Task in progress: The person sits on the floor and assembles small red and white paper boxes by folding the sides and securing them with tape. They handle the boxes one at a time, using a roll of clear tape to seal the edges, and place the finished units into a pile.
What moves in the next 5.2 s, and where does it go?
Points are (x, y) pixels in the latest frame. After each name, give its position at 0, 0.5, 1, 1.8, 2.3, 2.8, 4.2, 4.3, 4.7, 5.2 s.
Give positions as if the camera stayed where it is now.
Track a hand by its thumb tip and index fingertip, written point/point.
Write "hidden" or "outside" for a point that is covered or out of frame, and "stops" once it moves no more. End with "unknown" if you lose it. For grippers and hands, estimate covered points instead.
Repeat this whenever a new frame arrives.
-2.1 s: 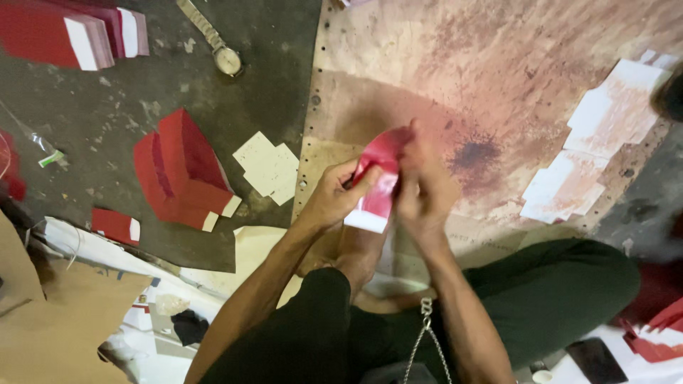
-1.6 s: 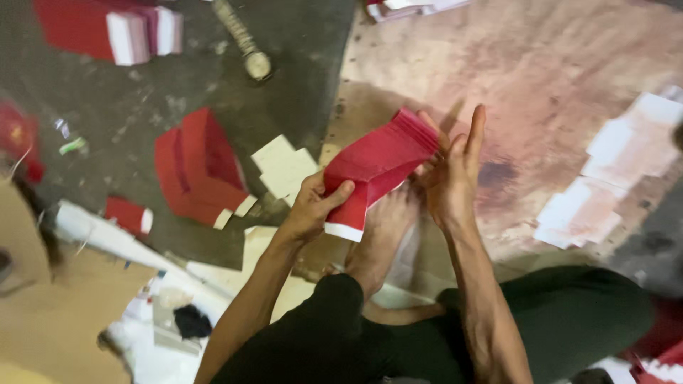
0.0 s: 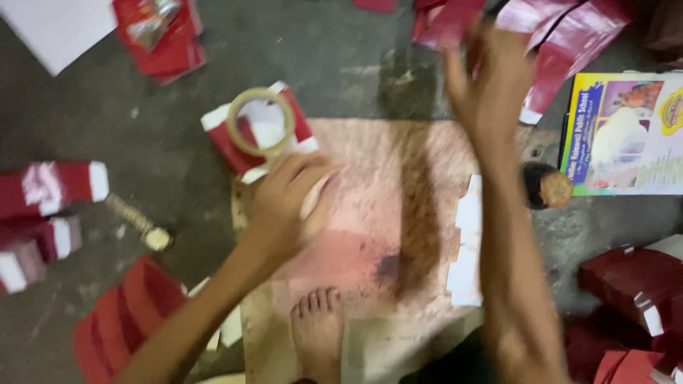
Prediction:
short stack of glossy red box blanks: (443, 21) (443, 21) (447, 16) (428, 22) (386, 203) (324, 247) (326, 276) (344, 285) (326, 293) (337, 253)
left hand: (323, 189)/(328, 166) (453, 38)/outside outside (434, 44)/outside (384, 226)/(356, 172) (312, 267)/(321, 239) (336, 276)/(339, 269) (338, 283)/(340, 268) (336, 296)/(339, 281) (326, 284)/(335, 243)

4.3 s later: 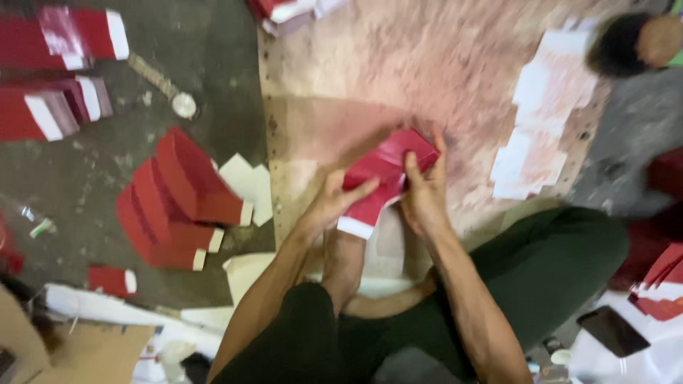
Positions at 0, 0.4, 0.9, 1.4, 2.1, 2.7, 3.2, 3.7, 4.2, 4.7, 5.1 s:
short stack of glossy red box blanks: (384, 176) (365, 183) (381, 135) (372, 141) (374, 159) (369, 151) (375, 163) (385, 152) (384, 153) (377, 145) (365, 139)
left hand: (377, 171)/(381, 157) (375, 186)/(379, 172) (364, 170)/(376, 121) (388, 178)/(354, 117) (362, 148)/(364, 129) (366, 162)/(356, 144) (363, 177)/(368, 149) (367, 165)/(367, 138) (368, 168)/(363, 146) (378, 152)/(369, 117) (373, 137)/(365, 121)
right hand: (406, 150)/(416, 127) (406, 162)/(406, 138) (348, 212)/(388, 151) (417, 164)/(412, 107) (383, 174)/(433, 123) (392, 161)/(411, 119) (385, 197)/(390, 158) (393, 161)/(435, 110) (382, 208)/(403, 170) (393, 161)/(429, 100) (372, 154)/(381, 104)

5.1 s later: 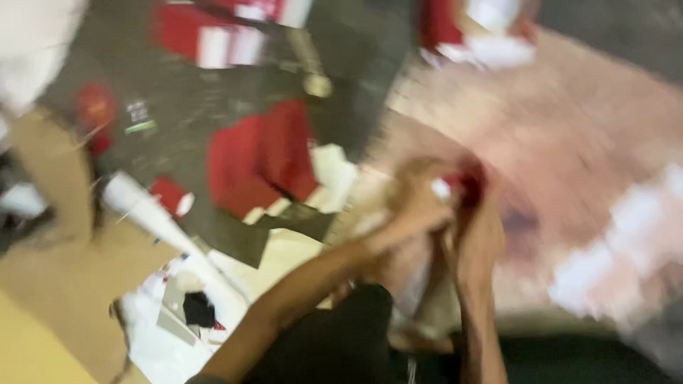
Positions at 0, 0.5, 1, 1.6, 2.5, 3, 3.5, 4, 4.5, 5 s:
short stack of glossy red box blanks: (457, 187) (270, 173) (189, 130) (194, 146) (172, 139) (173, 145) (165, 150) stops
small flat red box blank with white flap: (171, 197) (171, 197) (171, 197) (165, 178) (177, 186) stops
roll of clear tape: (493, 11) (493, 11) (493, 11) (493, 11) (493, 11) (493, 11) (493, 11) (493, 11) (493, 11) outside
left hand: (462, 188)/(461, 170) (270, 173)/(267, 163) (186, 134)/(194, 141) (188, 164)/(178, 172) (202, 163)/(141, 111) (206, 168)/(152, 116) (203, 169)/(127, 135) (204, 179)/(136, 156) (377, 191)/(388, 177) (445, 4)/outside
right hand: (459, 203)/(494, 166) (465, 252)/(497, 231) (469, 234)/(482, 209) (471, 219)/(486, 195) (467, 224)/(482, 204) (466, 231)/(478, 212) (464, 227)/(474, 211) (453, 234)/(463, 218) (528, 233)/(520, 245) outside

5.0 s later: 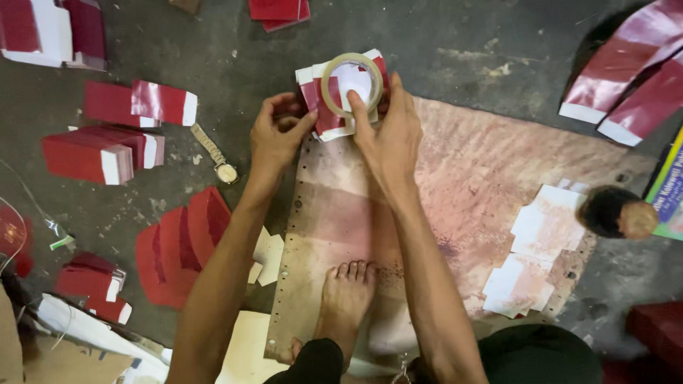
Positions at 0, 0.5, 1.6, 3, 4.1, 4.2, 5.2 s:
stack of white and red unfolded box blanks: (339, 96) (335, 75) (413, 233) (425, 256) (442, 246) (440, 253) (477, 255)
left hand: (312, 114)/(296, 96) (292, 99)/(291, 84) (392, 233)/(401, 211) (414, 259)/(412, 252) (427, 257)/(422, 239) (422, 261)/(417, 249) (455, 262)/(459, 247)
right hand: (353, 99)/(393, 75) (348, 93)/(363, 56) (422, 243)/(439, 218) (429, 272)/(431, 264) (444, 263)/(447, 265) (441, 265)/(444, 268) (463, 268)/(497, 273)

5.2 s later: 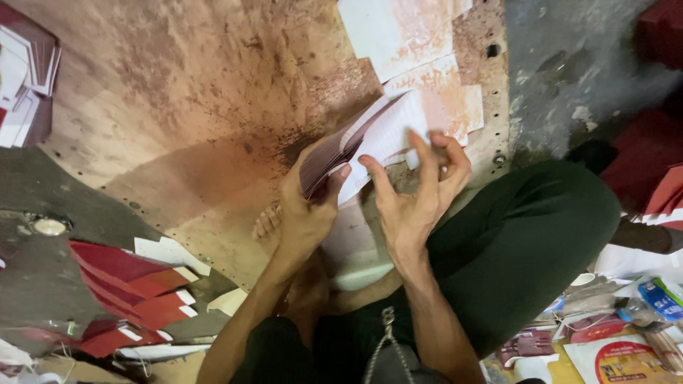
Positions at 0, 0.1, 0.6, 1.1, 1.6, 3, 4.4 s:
stack of white and red unfolded box blanks: (361, 141) (363, 137) (342, 155) (328, 168) (336, 178) stops
black round pounder with wooden handle: hidden hidden hidden hidden hidden outside (370, 163)
left hand: (346, 168)/(339, 141) (347, 164)/(340, 138) (330, 208)/(346, 177) (320, 214)/(338, 188) (343, 208)/(355, 175) (342, 202)/(350, 175) (327, 197)/(309, 148)
right hand: (364, 164)/(408, 139) (365, 160)/(387, 140) (356, 165)/(409, 118) (353, 160)/(387, 114) (389, 163)/(442, 122) outside (367, 172)/(391, 138)

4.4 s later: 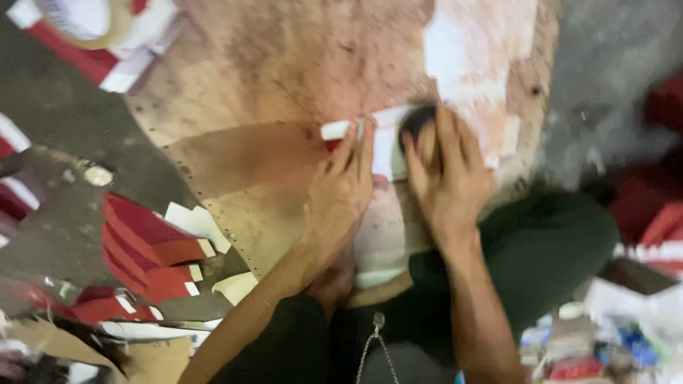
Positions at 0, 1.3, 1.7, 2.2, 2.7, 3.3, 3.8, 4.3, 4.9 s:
black round pounder with wooden handle: (426, 134) outside (447, 194) (401, 184) (437, 142) (471, 149) (466, 130) (462, 151) (430, 166)
left hand: (364, 174)/(361, 124) (383, 188)/(381, 133) (375, 184)/(351, 120) (374, 180)/(353, 118) (372, 184)/(368, 132) (364, 182)/(400, 150) (361, 191)/(399, 161) (362, 187)/(394, 155) (380, 181)/(373, 151)
right hand: (410, 150)/(441, 119) (674, 39)/outside (423, 183)/(458, 158) (391, 174)/(410, 147) (420, 166)/(447, 139) (449, 162)/(465, 132) (435, 151)/(461, 121) (431, 143)/(481, 118) (420, 177)/(460, 157)

